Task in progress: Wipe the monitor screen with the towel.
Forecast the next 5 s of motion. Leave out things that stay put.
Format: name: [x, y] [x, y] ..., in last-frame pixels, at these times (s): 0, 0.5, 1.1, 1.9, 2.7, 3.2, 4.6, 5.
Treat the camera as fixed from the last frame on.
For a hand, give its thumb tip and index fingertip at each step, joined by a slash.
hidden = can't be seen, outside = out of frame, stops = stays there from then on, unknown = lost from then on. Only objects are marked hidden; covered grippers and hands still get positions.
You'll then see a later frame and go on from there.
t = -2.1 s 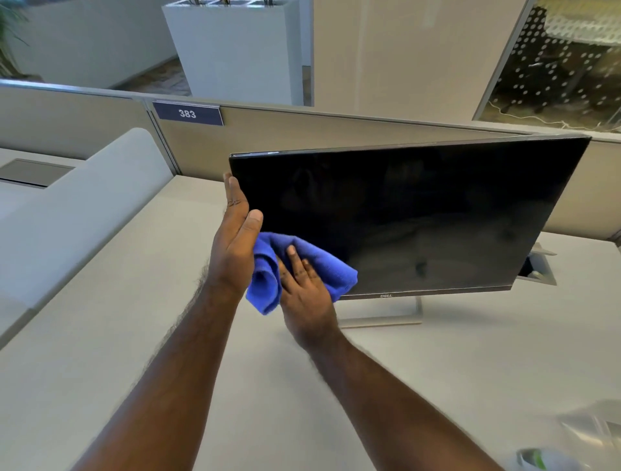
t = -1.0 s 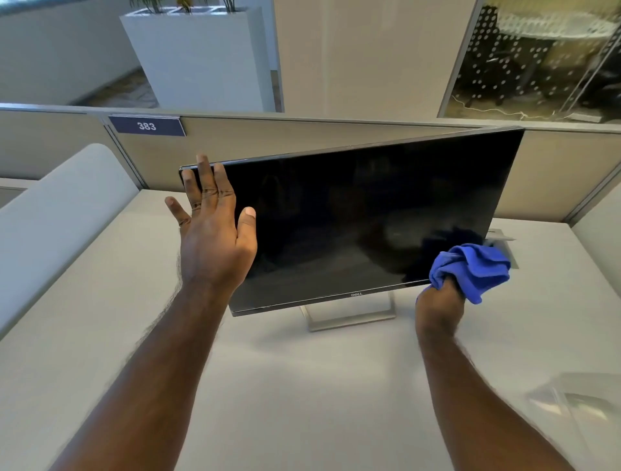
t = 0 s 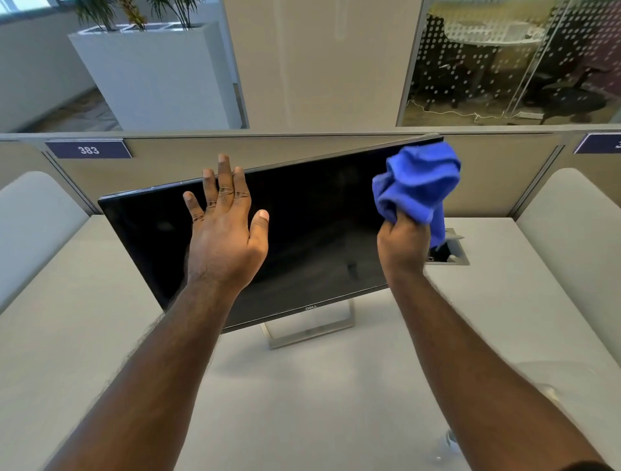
blue towel: [417, 185] [420, 243] [329, 260] [419, 274] [318, 309] [199, 347] [307, 235] [381, 230]
left hand: [259, 210]/[235, 164] [258, 212]/[234, 163] [261, 212]/[237, 165] [223, 218]/[201, 171] [146, 266]/[117, 234] [143, 275]/[136, 246] [156, 223]/[130, 181] [190, 219]/[164, 177]
right hand: [396, 211]/[394, 199] [401, 257]/[399, 255] [314, 283]/[319, 259] [399, 288]/[394, 286] [299, 320]/[298, 320] [193, 349]/[197, 335] [300, 253]/[315, 237] [350, 250]/[355, 233]

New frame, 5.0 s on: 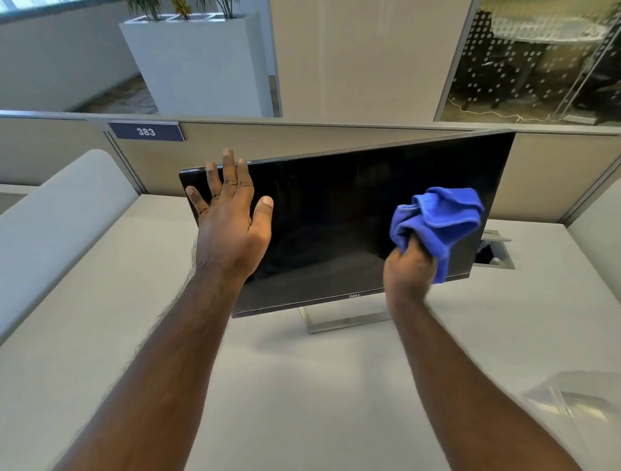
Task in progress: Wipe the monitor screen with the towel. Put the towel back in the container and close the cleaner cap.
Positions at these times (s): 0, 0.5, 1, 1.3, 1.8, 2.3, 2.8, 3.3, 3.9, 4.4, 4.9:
blue towel: [437, 223] [310, 285] [455, 275] [487, 243] [445, 177] [263, 251] [292, 316] [383, 307] [418, 419] outside outside
left hand: [263, 197]/[240, 157] [303, 193]/[285, 154] [301, 194]/[284, 151] [301, 195]/[284, 152] [295, 194]/[280, 152] [208, 201]/[185, 163] [207, 205]/[184, 165] [265, 302]/[259, 271] [367, 345]/[392, 353] [588, 429]/[559, 374] outside
right hand: [403, 242]/[408, 225] [286, 297]/[278, 271] [432, 282]/[434, 284] [449, 255]/[449, 248] [403, 196]/[409, 179] [245, 270]/[255, 242] [285, 332]/[279, 305] [376, 317]/[373, 317] [435, 396]/[417, 376] outside outside

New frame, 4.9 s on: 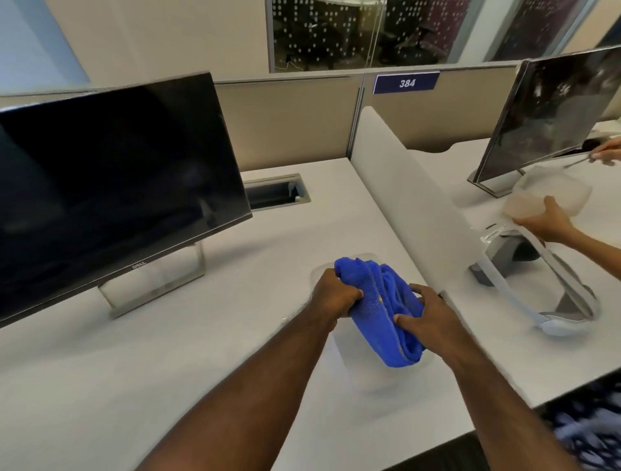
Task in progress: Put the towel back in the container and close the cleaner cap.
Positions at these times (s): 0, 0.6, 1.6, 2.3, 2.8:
blue towel: [382, 309] [357, 319] stops
small white spray bottle: hidden hidden [283, 334] [293, 334] [315, 325]
small clear bottle cap: hidden hidden [251, 330] [275, 315] [299, 304]
left hand: [358, 295]/[355, 277] [331, 269]/[324, 257] [260, 330]/[262, 319] [279, 314]/[286, 305] [303, 320]/[304, 291]
right hand: [395, 318]/[407, 287] [386, 317]/[381, 291] [275, 337]/[283, 336] [284, 341]/[289, 326] [306, 331]/[306, 323]

